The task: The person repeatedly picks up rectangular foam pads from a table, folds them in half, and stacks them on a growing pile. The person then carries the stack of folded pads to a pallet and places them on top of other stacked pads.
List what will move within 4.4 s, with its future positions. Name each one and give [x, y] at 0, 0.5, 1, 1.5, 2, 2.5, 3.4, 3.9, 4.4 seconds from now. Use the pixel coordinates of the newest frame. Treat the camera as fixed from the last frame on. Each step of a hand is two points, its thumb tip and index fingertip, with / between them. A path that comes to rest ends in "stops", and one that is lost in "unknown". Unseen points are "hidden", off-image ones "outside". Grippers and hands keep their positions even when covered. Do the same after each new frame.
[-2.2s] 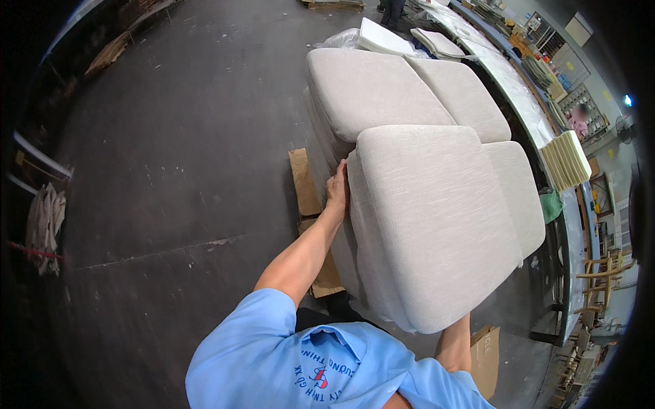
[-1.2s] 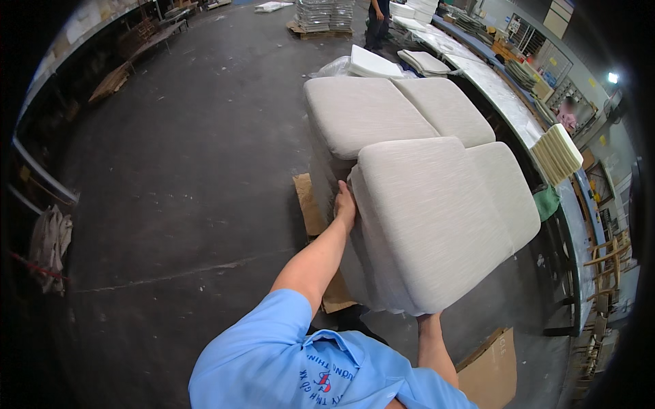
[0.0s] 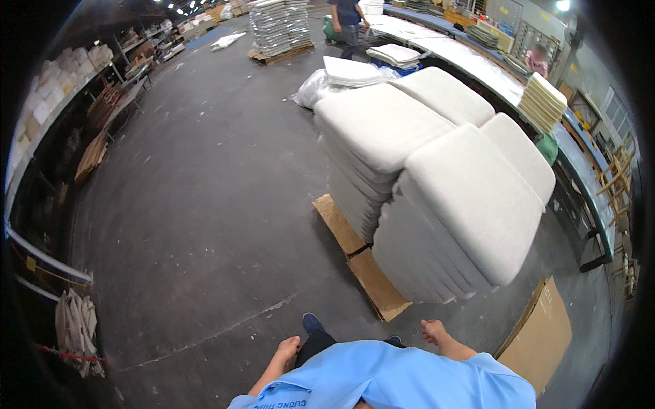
stack of light grey cushions: [377, 133] [377, 133] [377, 130] [373, 126] [367, 121] [382, 135] [396, 142] [380, 133] [386, 139]
left hand: [299, 333]/[300, 335] [252, 217]/[258, 223] [312, 110]/[320, 121] [357, 111]/[362, 127] [356, 118]/[361, 126] [375, 120]/[376, 135] [386, 130]/[382, 138] [343, 131]/[344, 144] [276, 161]/[273, 169]
right hand: [419, 320]/[421, 323] [349, 243]/[347, 246] [410, 212]/[399, 216] [413, 214]/[406, 212] [413, 205]/[408, 205] [420, 225]/[414, 219] [419, 230]/[414, 226] [401, 222]/[395, 220] [333, 235]/[342, 247]

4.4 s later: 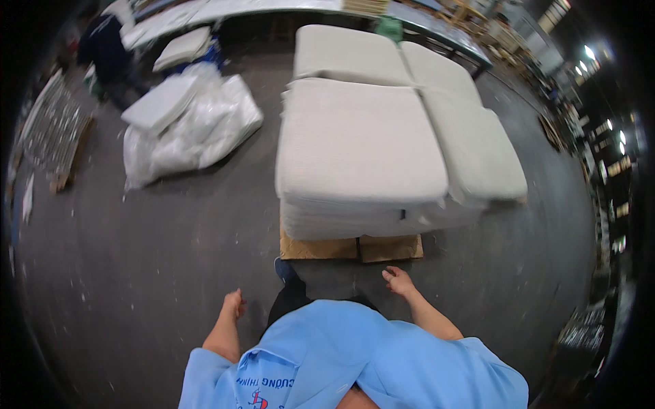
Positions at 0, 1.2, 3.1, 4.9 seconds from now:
left hand: [240, 282]/[243, 289] [258, 238]/[264, 241] [132, 321]/[140, 320] [36, 260]/[41, 263]
right hand: [381, 271]/[386, 267] [406, 248]/[398, 244] [198, 197]/[206, 199] [43, 207]/[45, 206]

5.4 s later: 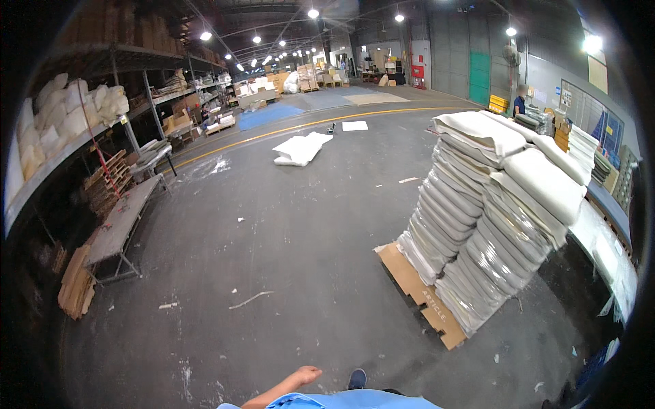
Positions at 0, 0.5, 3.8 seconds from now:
left hand: [329, 370]/[323, 369] [331, 267]/[329, 271] unknown
right hand: outside [428, 244]/[429, 244] [483, 128]/[484, 129]

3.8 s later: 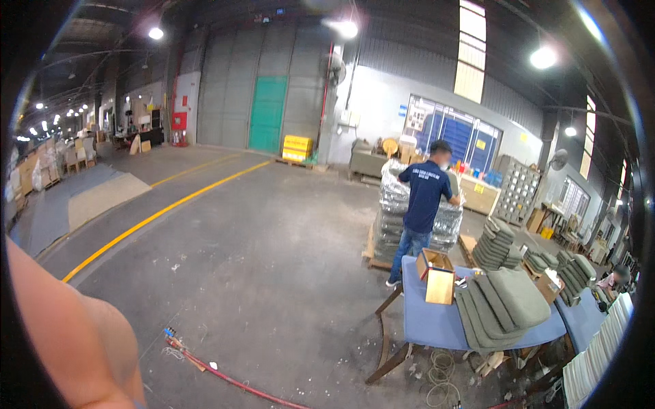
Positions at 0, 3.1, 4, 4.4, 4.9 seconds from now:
right hand: outside [389, 136]/[391, 133] [415, 191]/[415, 195] [432, 188]/[433, 192] [440, 192]/[440, 195]

